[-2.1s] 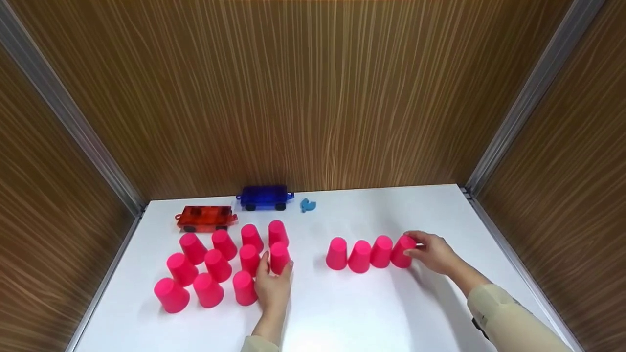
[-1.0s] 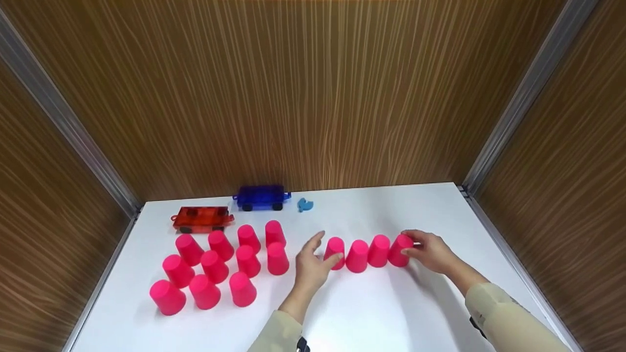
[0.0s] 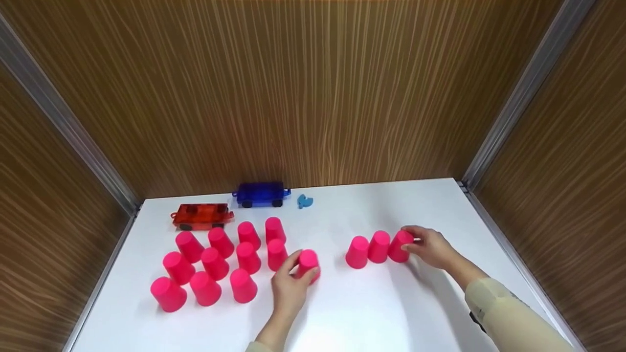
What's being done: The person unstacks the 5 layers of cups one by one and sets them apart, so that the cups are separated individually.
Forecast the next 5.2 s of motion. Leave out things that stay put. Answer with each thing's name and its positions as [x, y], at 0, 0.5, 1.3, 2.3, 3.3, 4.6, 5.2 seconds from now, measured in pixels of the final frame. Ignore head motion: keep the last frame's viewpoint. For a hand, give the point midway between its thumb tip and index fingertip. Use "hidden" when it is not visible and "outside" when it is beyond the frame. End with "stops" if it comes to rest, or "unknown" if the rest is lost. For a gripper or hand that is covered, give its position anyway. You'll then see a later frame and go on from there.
pink plastic cup: [309, 265] [284, 276] [277, 278] stops
pink plastic cup: [357, 252] [357, 252] [357, 252] [357, 252] [357, 252] [309, 232] [302, 233]
left hand: [315, 255] [289, 266] [280, 270] [278, 269] [361, 227] [320, 219] [311, 221]

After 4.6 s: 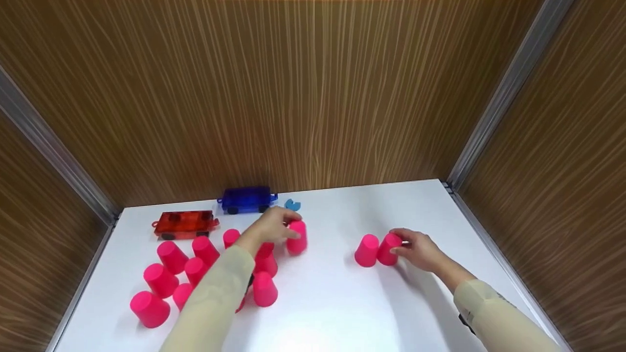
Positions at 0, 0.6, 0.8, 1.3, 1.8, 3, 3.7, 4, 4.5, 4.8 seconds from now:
pink plastic cup: [367, 250] [367, 250] [367, 250] [367, 250] [367, 250] [361, 256] [325, 272] [317, 276] [310, 284] [308, 287]
left hand: [308, 224] [299, 227] [299, 227] [310, 217] [358, 226] [372, 243] [334, 258] [327, 262] [319, 272] [316, 274]

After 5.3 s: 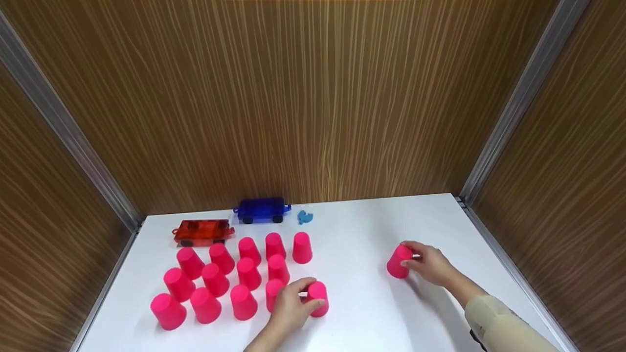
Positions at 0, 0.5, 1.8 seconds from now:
pink plastic cup: [399, 261] [387, 263] [329, 263]
right hand: [407, 251] [394, 252] [333, 252]

